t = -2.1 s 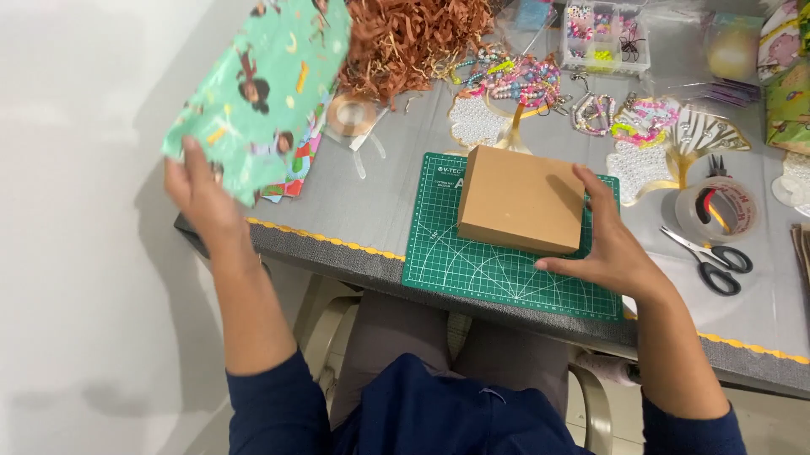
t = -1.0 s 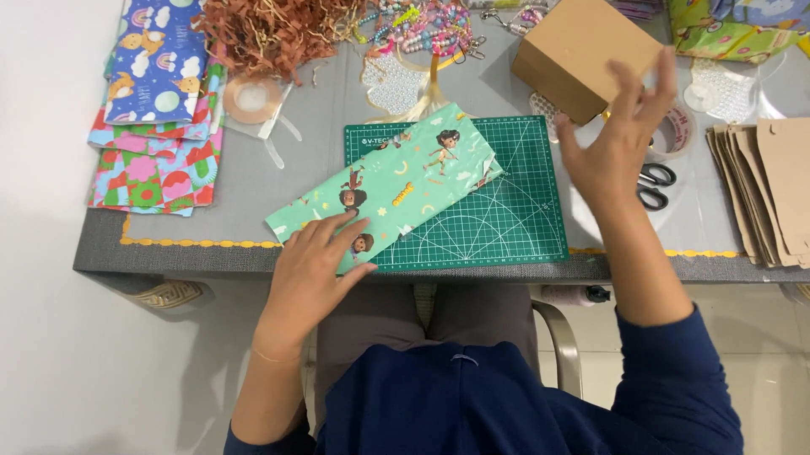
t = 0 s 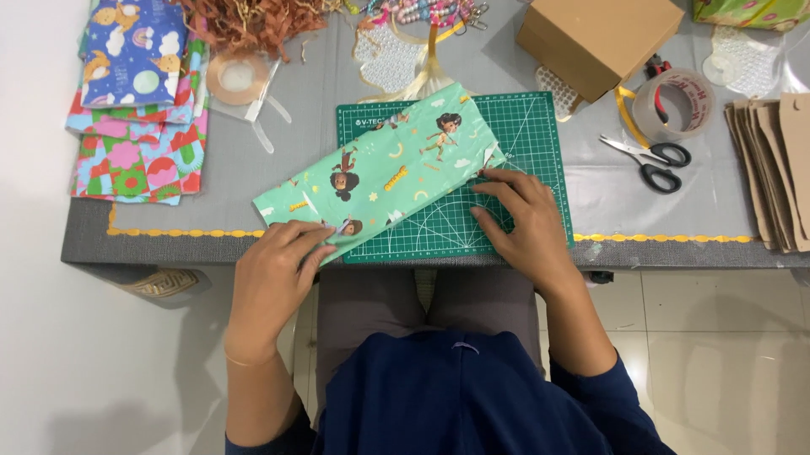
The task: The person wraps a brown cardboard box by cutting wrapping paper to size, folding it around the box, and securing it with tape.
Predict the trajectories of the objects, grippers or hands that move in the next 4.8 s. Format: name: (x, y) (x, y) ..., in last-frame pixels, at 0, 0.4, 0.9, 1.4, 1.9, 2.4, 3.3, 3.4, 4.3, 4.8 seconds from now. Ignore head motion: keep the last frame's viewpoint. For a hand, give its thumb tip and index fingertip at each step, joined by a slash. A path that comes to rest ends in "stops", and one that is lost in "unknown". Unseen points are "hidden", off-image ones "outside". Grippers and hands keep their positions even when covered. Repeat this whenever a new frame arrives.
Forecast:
green cartoon wrapping paper with white back: (380, 174) (398, 182) (381, 193) (354, 119) (383, 155) (395, 146) (382, 158) (383, 157) (384, 154) (383, 151)
black-handled scissors: (645, 159) (645, 159) (645, 159) (645, 159) (645, 159) (662, 150) (487, 246) (481, 246) (474, 247) (470, 246)
left hand: (332, 247)/(331, 236) (307, 211)/(310, 213) (262, 215)/(279, 224) (142, 205)/(154, 226) (209, 225)/(202, 224) (319, 232)/(314, 227) (434, 246)/(435, 251) stops
right hand: (475, 207)/(473, 190) (456, 210)/(452, 198) (432, 211)/(409, 209) (605, 136)/(560, 143) (633, 144)/(604, 135) (684, 171)/(671, 145) (510, 275)/(506, 251) (506, 271)/(498, 248) (503, 265)/(491, 246) (506, 258)/(491, 250)

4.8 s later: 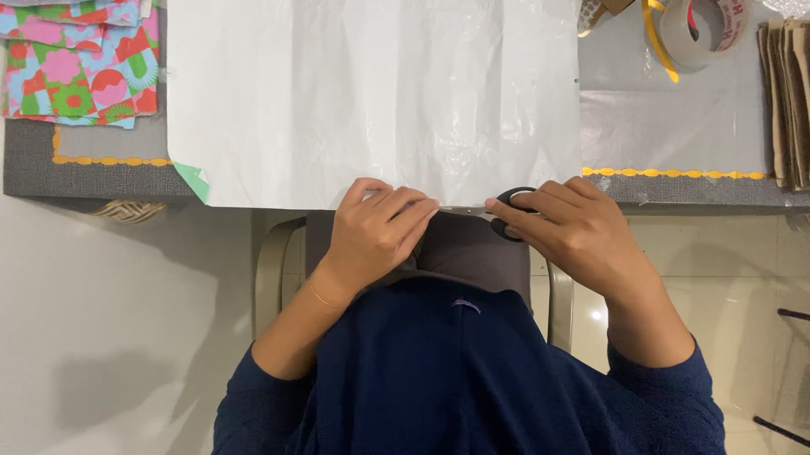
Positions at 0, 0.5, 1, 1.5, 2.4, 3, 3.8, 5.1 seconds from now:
green cartoon wrapping paper with white back: (373, 91) (368, 89) (374, 92) (406, 95) (406, 109) (380, 116) (369, 113) (369, 113)
black-handled scissors: (487, 211) (485, 213) (484, 222) (491, 192) (368, 174) (360, 161) (371, 153) (415, 190)
left hand: (433, 209)/(432, 206) (432, 208)/(434, 205) (420, 198)/(422, 196) (377, 187)/(379, 186) (361, 171)/(372, 144) (363, 181)/(378, 159) (360, 184)/(374, 155) (371, 163)/(378, 163)
right hand: (508, 216)/(492, 208) (506, 219)/(490, 210) (503, 236)/(494, 213) (523, 201)/(518, 168) (404, 172)/(398, 156) (391, 157)/(394, 140) (397, 154)/(396, 135) (433, 202)/(427, 167)

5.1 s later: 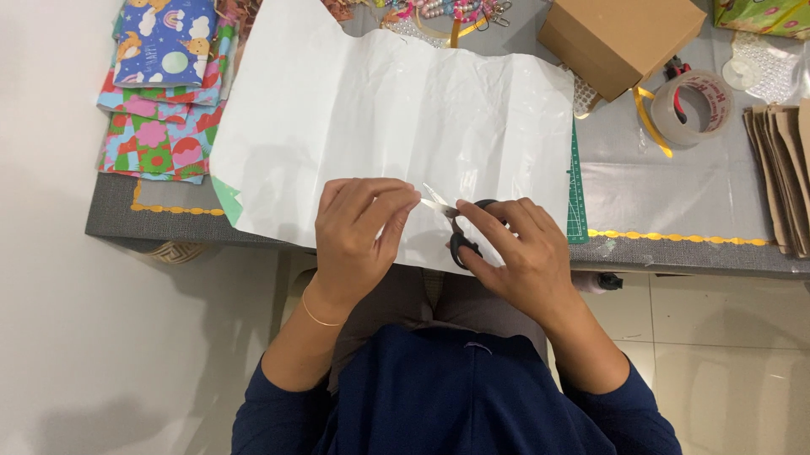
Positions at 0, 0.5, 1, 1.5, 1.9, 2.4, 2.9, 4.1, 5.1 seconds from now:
black-handled scissors: (454, 217) (459, 216) (457, 223) (511, 219) (652, 193) (659, 194) stops
small piece of clear tape: hidden hidden hidden hidden hidden (477, 211) (520, 202) (506, 202) (480, 215)
left hand: (413, 198)/(420, 198) (373, 179)/(376, 177) (428, 203)/(431, 195) (430, 196)/(430, 196) (441, 199)/(438, 201) (475, 214)/(475, 211) (439, 191)/(477, 189) (450, 200)/(475, 177) (473, 221)/(479, 185)
right hand: (463, 237)/(459, 205) (465, 237)/(463, 205) (465, 237)/(458, 212) (508, 222)/(514, 189) (673, 218)/(668, 195) (480, 209)/(485, 201) (528, 198)/(529, 200) (510, 203)/(511, 201) (481, 218)/(491, 215)

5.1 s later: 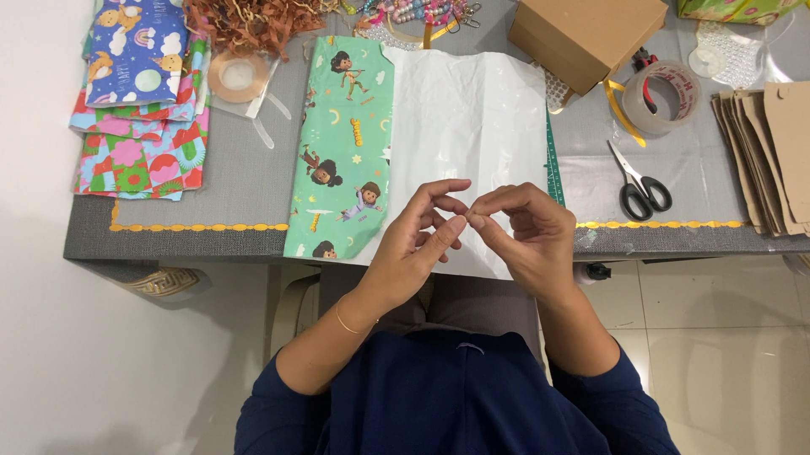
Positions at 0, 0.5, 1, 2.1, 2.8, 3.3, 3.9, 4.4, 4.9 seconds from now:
small piece of clear tape: (467, 215) (511, 215) (483, 226) (473, 215) (484, 226) (478, 226) (477, 231) stops
left hand: (460, 221)/(464, 185) (464, 219)/(468, 188) (478, 224)/(482, 195) (470, 214)/(473, 213) (482, 233)/(480, 222) (470, 228)/(468, 215) (467, 238)/(457, 198) (465, 243)/(443, 172) (460, 237)/(436, 182)
right hand: (468, 217)/(478, 214) (515, 214)/(525, 206) (483, 230)/(489, 224) (490, 220)/(495, 206) (487, 220)/(489, 222) (484, 223)/(482, 222) (480, 225)/(481, 225) (475, 233)/(476, 230) (471, 231)/(473, 228)

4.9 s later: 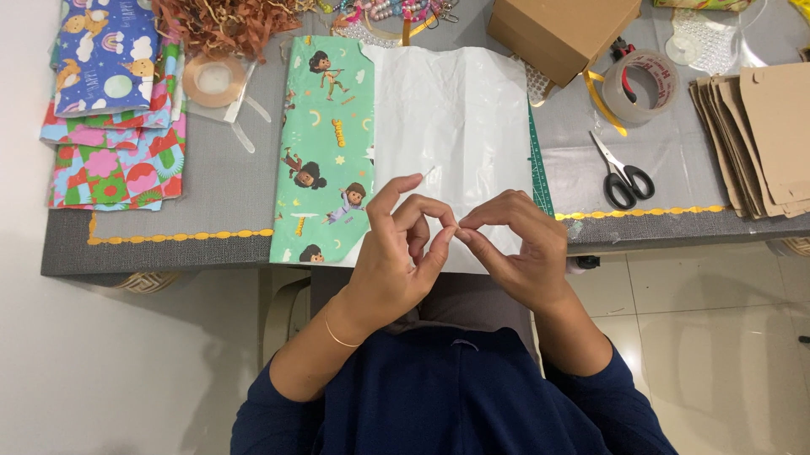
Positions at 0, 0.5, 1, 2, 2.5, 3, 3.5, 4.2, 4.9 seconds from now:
small piece of clear tape: (457, 227) (447, 208) (475, 194) (454, 209) (517, 199) (649, 246) (634, 239) (628, 217) (645, 206)
thin strip of clear tape: (429, 172) (405, 156) (435, 170) hidden hidden hidden hidden (386, 216) (354, 216)
left hand: (447, 233)/(419, 178) (436, 212)/(395, 164) (423, 209)/(422, 174) (447, 208)/(452, 198) (444, 216)/(450, 168) (427, 226)/(436, 218) (399, 229)/(400, 219) (372, 228)/(374, 223) (339, 223)/(342, 218)
right hand: (457, 226)/(459, 223) (449, 229)/(458, 215) (472, 198)/(479, 197) (452, 214)/(458, 206) (517, 201)/(526, 193) (659, 245)/(659, 245) (644, 235)/(638, 241) (631, 219)/(635, 219) (646, 202)/(660, 200)

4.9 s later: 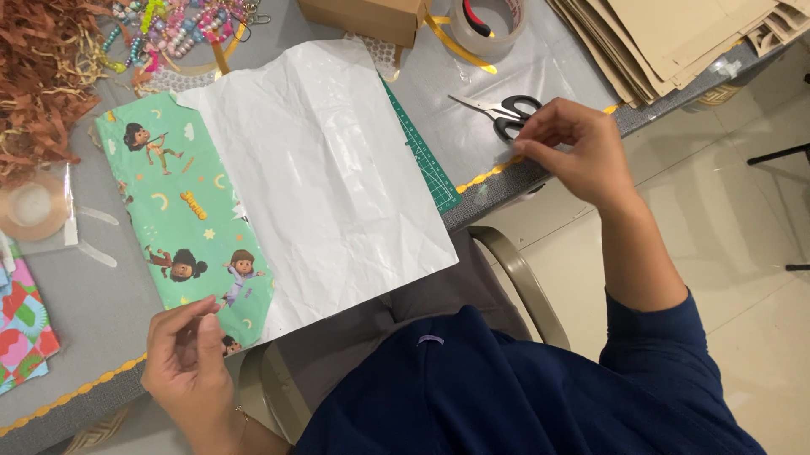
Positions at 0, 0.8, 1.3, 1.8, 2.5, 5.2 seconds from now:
green cartoon wrapping paper with white back: (276, 196) (276, 196) (276, 196) (276, 196) (276, 196) (209, 183)
left hand: (207, 315)/(211, 305) (198, 323)/(203, 312) (193, 323)/(196, 312) (195, 309)/(196, 296) (206, 297)/(207, 286) (116, 292)/(28, 326)
right hand: (514, 144)/(524, 138) (513, 156)/(496, 161) (516, 144)/(514, 141) (728, 98)/(718, 101) (749, 78)/(729, 65) (726, 111)/(722, 124)

